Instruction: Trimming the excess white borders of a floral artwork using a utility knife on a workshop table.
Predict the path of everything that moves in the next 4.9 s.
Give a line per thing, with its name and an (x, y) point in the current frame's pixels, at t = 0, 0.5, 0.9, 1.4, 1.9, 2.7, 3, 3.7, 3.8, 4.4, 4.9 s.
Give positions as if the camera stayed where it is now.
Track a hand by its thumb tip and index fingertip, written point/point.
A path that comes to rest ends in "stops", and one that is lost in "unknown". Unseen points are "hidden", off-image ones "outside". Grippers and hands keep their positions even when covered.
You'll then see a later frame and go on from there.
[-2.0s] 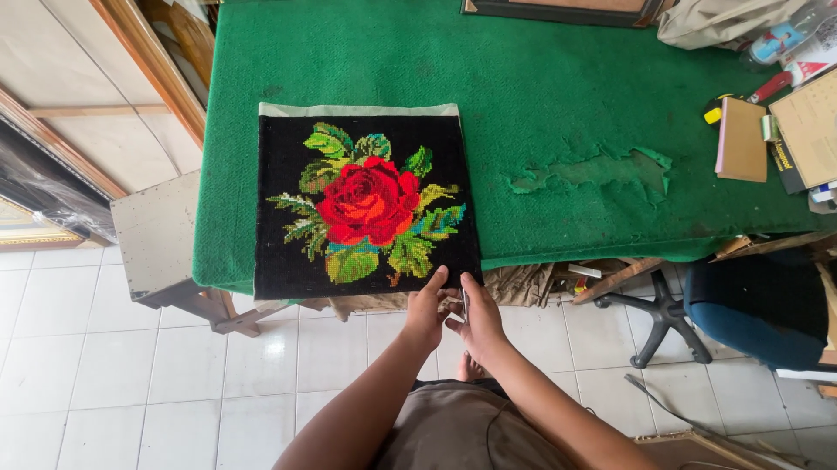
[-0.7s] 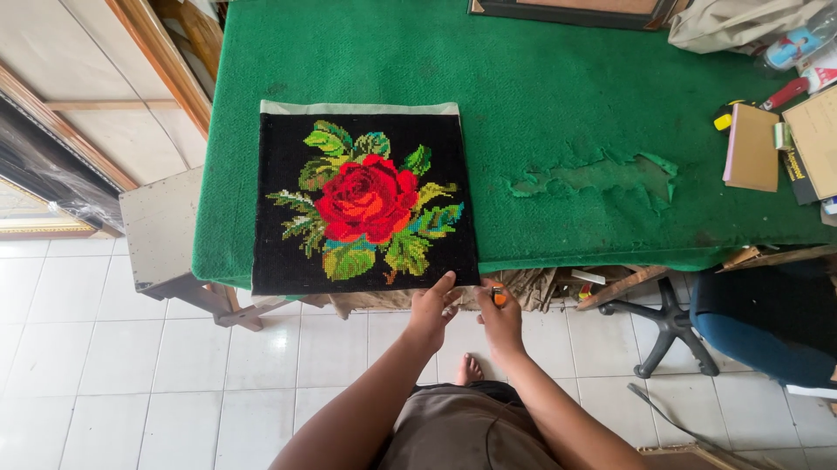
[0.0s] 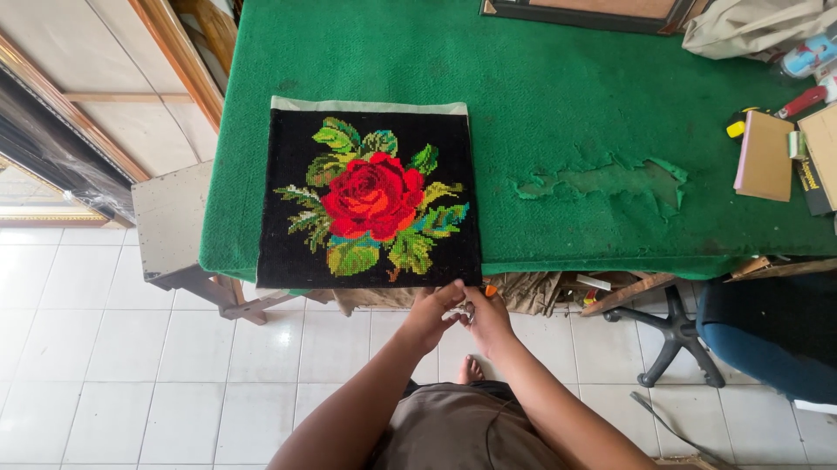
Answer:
metal hand tool with orange tip: (479, 302) (487, 306) (488, 301) (488, 298) (478, 302) (487, 307) (493, 312) (495, 295) (495, 294) (474, 317) (469, 308)
right hand: (459, 284)/(470, 292) (463, 295)/(472, 296) (465, 289)/(471, 290) (467, 279)/(471, 289) (468, 288)/(478, 294) (462, 289)/(471, 291) (493, 278)/(481, 287) (472, 282)/(475, 299) (471, 282)/(475, 297) (476, 292)/(467, 305) (464, 277)/(465, 291)

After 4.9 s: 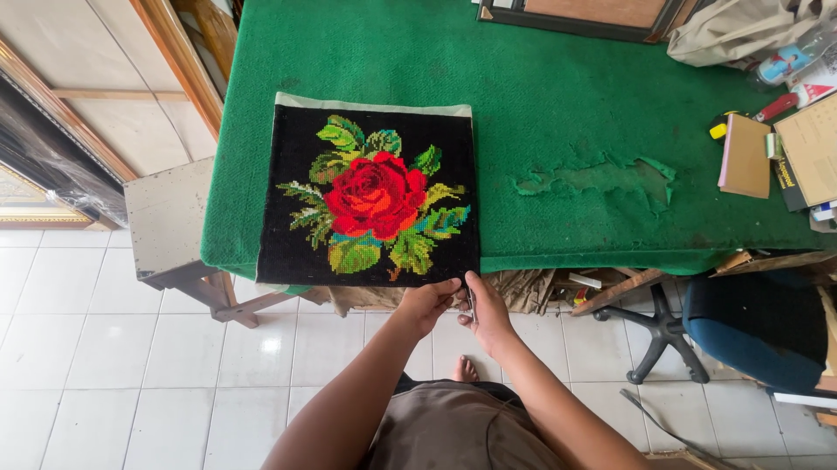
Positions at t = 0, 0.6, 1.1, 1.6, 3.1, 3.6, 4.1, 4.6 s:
red rose embroidery on black panel: (371, 192) (373, 189) (374, 193) (440, 184) (449, 163) (428, 160) (452, 183) (458, 192)
metal hand tool with orange tip: (471, 303) (469, 293) (489, 298) (594, 227) (491, 258) (568, 201) (589, 292) (490, 301)
left hand: (462, 283)/(451, 278) (475, 281)/(456, 285) (462, 316)/(444, 300) (408, 306)/(404, 299) (315, 200)/(338, 213) (258, 199)/(318, 189) (378, 281)/(378, 255) (405, 296)/(399, 288)
right hand: (467, 272)/(467, 286) (468, 266)/(465, 285) (475, 279)/(479, 296) (570, 216)/(569, 220) (459, 223)/(469, 234) (532, 185)/(524, 191) (576, 268)/(571, 277) (475, 290)/(485, 283)

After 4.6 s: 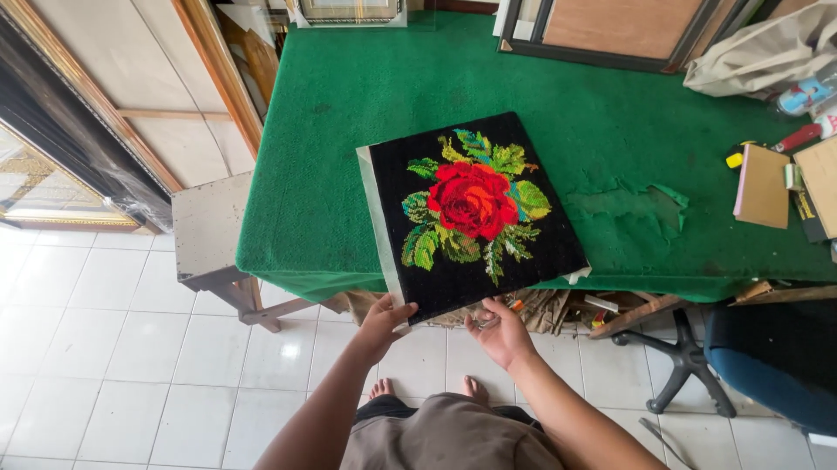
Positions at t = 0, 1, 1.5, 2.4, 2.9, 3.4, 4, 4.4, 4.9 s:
metal hand tool with orange tip: (497, 315) (499, 314) (503, 319) (491, 308) (485, 327) (475, 311) (474, 310) (471, 306) (482, 316)
left hand: (416, 306)/(412, 298) (432, 318)/(415, 303) (422, 311)/(409, 311) (437, 287)/(445, 292) (430, 289)/(439, 289) (428, 287)/(441, 283) (463, 269)/(473, 293) (481, 268)/(478, 289) (464, 299)/(455, 298)
right hand: (483, 303)/(492, 297) (478, 290)/(487, 299) (481, 298)/(486, 301) (473, 281)/(476, 293) (485, 300)/(479, 309) (467, 278)/(469, 293) (470, 281)/(474, 297) (472, 280)/(469, 293) (470, 292)/(475, 303)

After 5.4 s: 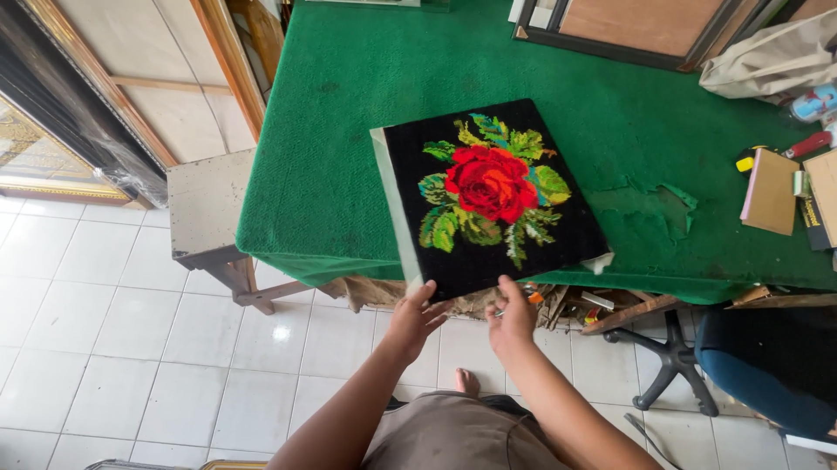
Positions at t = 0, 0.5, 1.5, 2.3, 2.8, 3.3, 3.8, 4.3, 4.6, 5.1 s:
red rose embroidery on black panel: (485, 195) (492, 194) (488, 193) (487, 192) (487, 188) (487, 186) (490, 194) (484, 189) (443, 195) (446, 210)
metal hand tool with orange tip: (518, 304) (483, 321) (468, 334) (465, 312) (461, 310) (457, 305) (482, 323) (529, 310) (566, 282) (537, 334)
left hand: (435, 282)/(439, 287) (433, 291)/(429, 285) (445, 293)/(434, 288) (446, 292)/(436, 285) (472, 286)/(460, 295) (467, 284)/(457, 293) (443, 277)/(440, 277) (426, 224)/(437, 224) (434, 266)/(424, 249) (418, 295)/(414, 289)
right hand: (498, 275)/(509, 286) (464, 289)/(459, 305) (472, 301)/(463, 314) (463, 285)/(461, 301) (463, 287)/(460, 302) (462, 285)/(458, 304) (469, 293)/(472, 305) (507, 294)/(518, 286) (543, 253)/(543, 260) (552, 299)/(542, 311)

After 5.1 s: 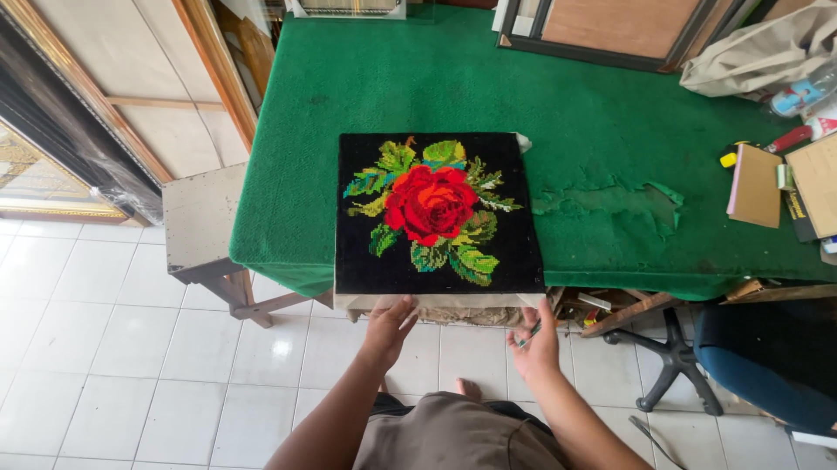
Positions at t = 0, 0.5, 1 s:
metal hand tool with orange tip: (531, 332) (511, 331) (469, 333)
left hand: (412, 298)/(408, 292) (395, 305)/(392, 302) (388, 297)/(385, 306)
right hand: (544, 296)/(535, 309) (510, 299)/(509, 302) (454, 309)/(453, 315)

